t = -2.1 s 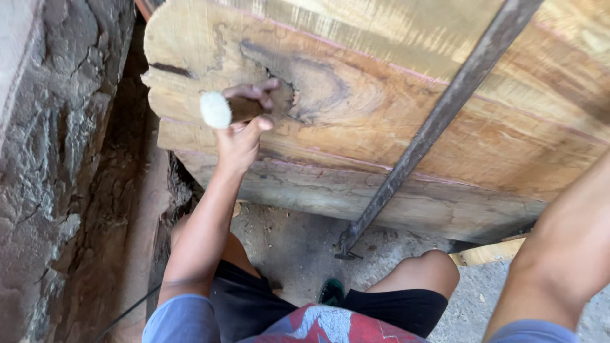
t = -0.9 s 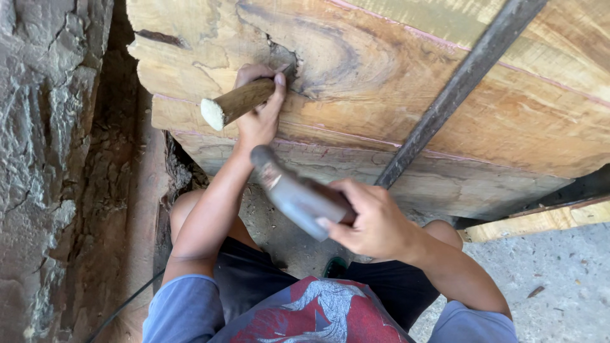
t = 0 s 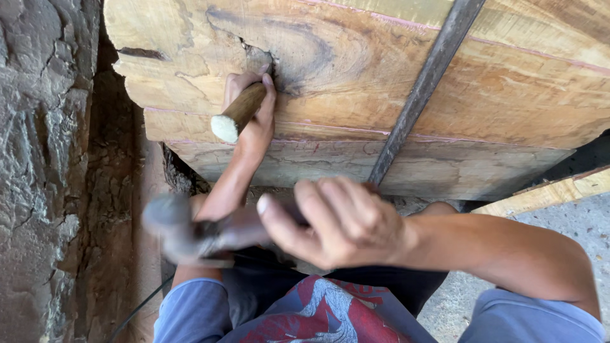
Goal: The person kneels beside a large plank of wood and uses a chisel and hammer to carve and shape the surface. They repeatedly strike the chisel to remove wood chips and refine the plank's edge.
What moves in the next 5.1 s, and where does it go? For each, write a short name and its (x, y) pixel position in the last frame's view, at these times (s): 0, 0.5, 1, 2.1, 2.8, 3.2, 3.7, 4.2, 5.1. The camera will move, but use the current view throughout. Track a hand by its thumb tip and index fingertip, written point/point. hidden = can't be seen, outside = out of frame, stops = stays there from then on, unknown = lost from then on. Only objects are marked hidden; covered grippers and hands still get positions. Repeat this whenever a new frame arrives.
wooden-handled chisel: (246, 103) (243, 100) (227, 87) (238, 100) (230, 95) (221, 108) (227, 114) (242, 119) (235, 111)
claw hammer: (238, 229) (282, 185) (264, 206) (264, 203) (282, 216) (284, 225) (284, 219) (279, 221) (274, 225)
left hand: (269, 77)/(262, 77) (267, 73)/(256, 69) (260, 69)/(249, 69) (255, 67)/(255, 64) (255, 61)/(244, 61) (253, 85)/(240, 83) (263, 89)/(250, 90) (270, 92)/(258, 91) (269, 88)/(262, 92)
right hand: (284, 199)/(263, 179) (318, 178)/(296, 154) (305, 211)/(282, 188) (302, 174)/(270, 168) (306, 225)/(314, 196) (302, 233)/(308, 202) (302, 232)/(306, 196) (299, 229)/(305, 191) (302, 232)/(305, 197)

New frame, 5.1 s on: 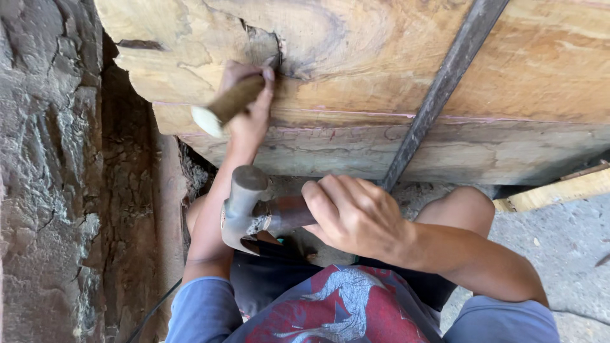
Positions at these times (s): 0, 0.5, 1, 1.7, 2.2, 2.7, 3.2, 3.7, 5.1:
wooden-handled chisel: (238, 97) (229, 105) (232, 109) (241, 98) (337, 122) (349, 80) (346, 86) (351, 82) (352, 91)
claw hammer: (281, 213) (290, 218) (276, 230) (274, 155) (442, 154) (463, 164) (544, 192) (453, 168) (470, 181)
left hand: (273, 71)/(265, 76) (262, 82)/(252, 83) (265, 80)/(255, 85) (279, 73)/(267, 73) (336, 107)/(325, 91) (362, 80)/(361, 80) (359, 85)/(358, 83) (363, 73)/(357, 77) (367, 90)/(366, 87)
right hand: (311, 220)/(312, 183) (305, 223)/(318, 190) (303, 223)/(310, 193) (304, 173)/(319, 141) (438, 175)/(428, 146) (448, 185)/(450, 154) (520, 207)/(529, 168) (409, 170)/(430, 153) (437, 190)/(479, 160)

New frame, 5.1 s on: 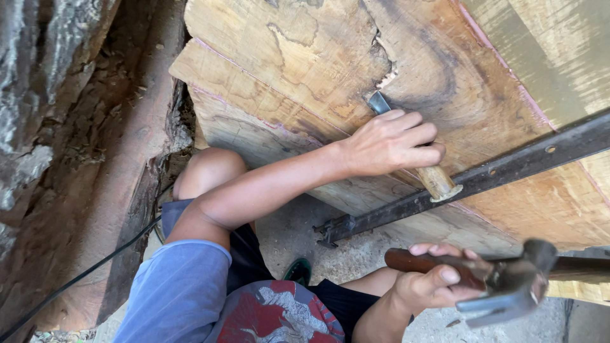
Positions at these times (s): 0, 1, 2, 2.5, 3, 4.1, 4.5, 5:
wooden-handled chisel: (412, 148) (290, 52) (324, 36) (297, 35) (300, 62) (306, 96) (316, 81) (303, 73)
claw hammer: (477, 274) (444, 247) (374, 236) (392, 222) (360, 228) (357, 193) (333, 181) (306, 227)
left hand: (425, 155)/(429, 153) (359, 51)/(349, 46) (341, 85)/(325, 91) (335, 76)/(326, 63) (340, 71)/(336, 66) (348, 85)/(342, 80) (341, 71)/(335, 67) (348, 76)/(342, 68)
right hand: (452, 272)/(483, 259) (424, 242)/(439, 226) (363, 252)/(388, 227) (377, 237)/(402, 213) (348, 243)/(370, 220) (368, 200)/(388, 172) (331, 201)/(365, 165) (305, 245)/(340, 202)

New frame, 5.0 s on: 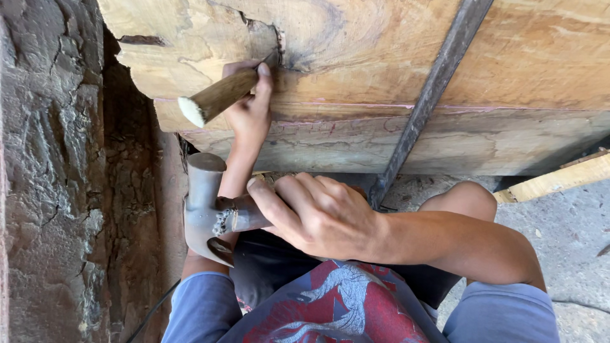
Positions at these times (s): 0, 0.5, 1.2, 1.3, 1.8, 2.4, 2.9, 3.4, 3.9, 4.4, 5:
wooden-handled chisel: (229, 91) (245, 97) (233, 95) (194, 96) (240, 101) (201, 89) (223, 85) (223, 90) (238, 71) (145, 62) (361, 100)
claw hammer: (248, 213) (242, 229) (252, 228) (252, 226) (263, 216) (266, 205) (266, 207) (259, 182) (257, 134) (289, 223) (450, 179)
left hand: (265, 69)/(259, 66) (272, 69)/(265, 67) (259, 72)/(252, 69) (249, 70)/(243, 68) (269, 71)/(259, 68) (241, 64)/(230, 56) (256, 57)/(246, 55) (256, 54)/(246, 52) (263, 52)/(254, 50) (212, 46)/(203, 37) (369, 116)/(362, 93)
right hand: (267, 228)/(258, 180) (272, 215)/(249, 191) (284, 201)/(273, 177) (288, 214)/(272, 193) (296, 209)/(279, 187) (298, 203)/(282, 173) (296, 205)/(284, 177) (272, 168)/(263, 132) (265, 146)/(253, 106) (306, 224)/(305, 189) (432, 187)/(449, 155)

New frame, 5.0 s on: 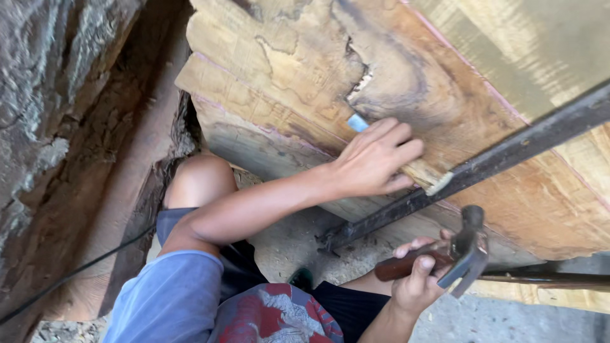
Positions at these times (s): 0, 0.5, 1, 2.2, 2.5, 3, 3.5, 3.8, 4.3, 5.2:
wooden-handled chisel: (400, 158) (398, 150) (400, 152) (407, 144) (403, 144) (237, 50) (330, 70) (337, 96) (307, 87) (339, 93)
claw hammer: (438, 257) (425, 256) (461, 282) (514, 286) (488, 257) (474, 261) (444, 262) (438, 264) (434, 221) (444, 208)
left hand: (397, 174)/(408, 154) (418, 160)/(420, 156) (418, 161)/(420, 157) (417, 152)/(426, 143) (417, 143)/(425, 137) (327, 73)/(325, 68) (327, 89)/(332, 60) (349, 116)/(343, 81) (308, 93)/(317, 87) (339, 89)/(342, 100)
right hand: (426, 260)/(440, 236) (416, 262)/(419, 237) (457, 295)/(457, 259) (517, 312)/(534, 250) (485, 270)/(482, 226) (489, 278)/(471, 237) (445, 267)/(445, 240) (430, 262)/(429, 238) (412, 231)/(461, 204) (418, 229)/(489, 210)

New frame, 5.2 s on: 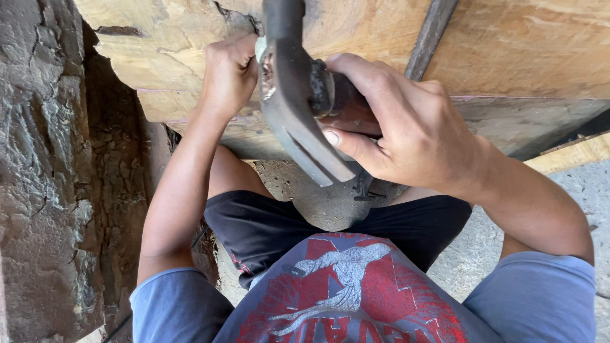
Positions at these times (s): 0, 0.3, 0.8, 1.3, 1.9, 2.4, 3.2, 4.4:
wooden-handled chisel: (260, 50) (267, 63) (269, 58) (272, 53) (213, 20) (228, 22) (273, 79) (264, 19)
claw hammer: (319, 91) (302, 109) (292, 64) (313, 8) (354, 18) (334, 69) (352, 1) (377, 36)
left hand: (259, 47)/(267, 54) (261, 56)/(264, 55) (257, 64)/(260, 57) (253, 57)/(266, 50) (243, 42)/(244, 43) (248, 44)/(253, 41) (262, 82)/(273, 84) (265, 32)/(267, 23)
right hand: (330, 127)/(345, 62) (334, 116)/(336, 62) (304, 85)/(297, 11) (325, 57)/outside (357, 73)/(390, 6) (353, 108)/(391, 44) (358, 47)/outside (359, 78)/outside

